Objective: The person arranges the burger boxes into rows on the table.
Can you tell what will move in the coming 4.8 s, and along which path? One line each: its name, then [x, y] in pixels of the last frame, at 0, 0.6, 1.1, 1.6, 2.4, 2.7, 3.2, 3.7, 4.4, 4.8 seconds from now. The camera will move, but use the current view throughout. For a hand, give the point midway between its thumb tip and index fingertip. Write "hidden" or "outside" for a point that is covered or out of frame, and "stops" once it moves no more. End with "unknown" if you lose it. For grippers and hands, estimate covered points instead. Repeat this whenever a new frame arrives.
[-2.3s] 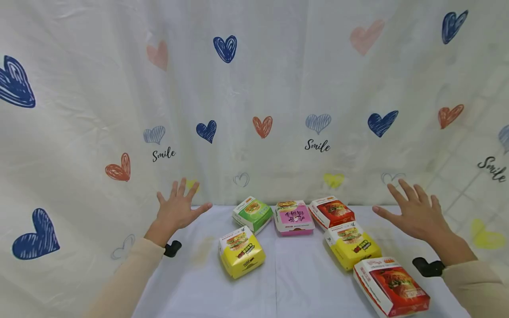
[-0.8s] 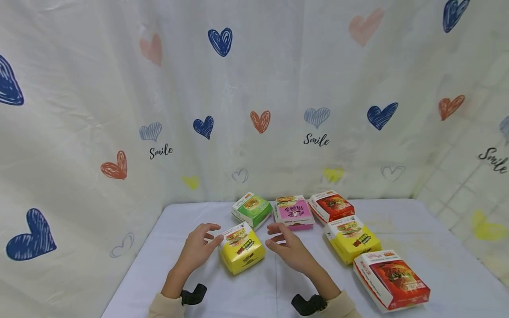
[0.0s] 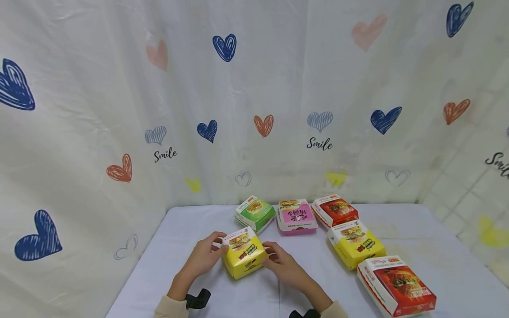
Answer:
left hand: [235, 243] [238, 245] [239, 245] [240, 243] [244, 252] [243, 251] [241, 252] [239, 251] [236, 247] [236, 246]

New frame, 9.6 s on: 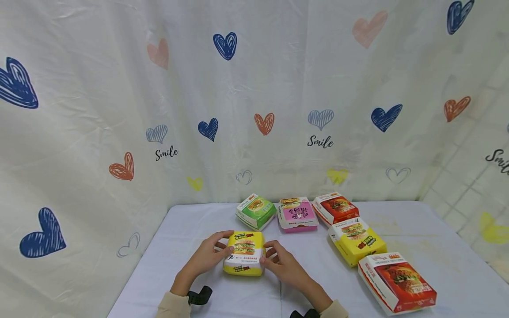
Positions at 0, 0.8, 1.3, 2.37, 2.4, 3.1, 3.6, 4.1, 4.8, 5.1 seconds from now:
left hand: [241, 241] [241, 240] [241, 240] [237, 224] [237, 223] [245, 213] [249, 214] stops
right hand: [268, 254] [268, 253] [267, 255] [275, 237] [275, 235] [274, 208] [270, 209] [268, 210] stops

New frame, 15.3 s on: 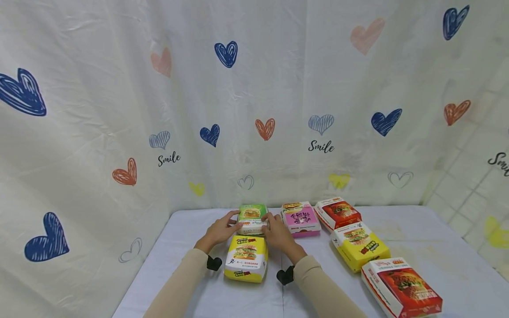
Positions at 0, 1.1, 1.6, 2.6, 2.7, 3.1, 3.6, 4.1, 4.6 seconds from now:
left hand: [248, 218] [247, 218] [245, 214] [300, 207] [302, 212] [303, 223] [304, 225] [301, 224] [298, 226]
right hand: [268, 224] [267, 224] [270, 220] [321, 217] [320, 218] [318, 220] stops

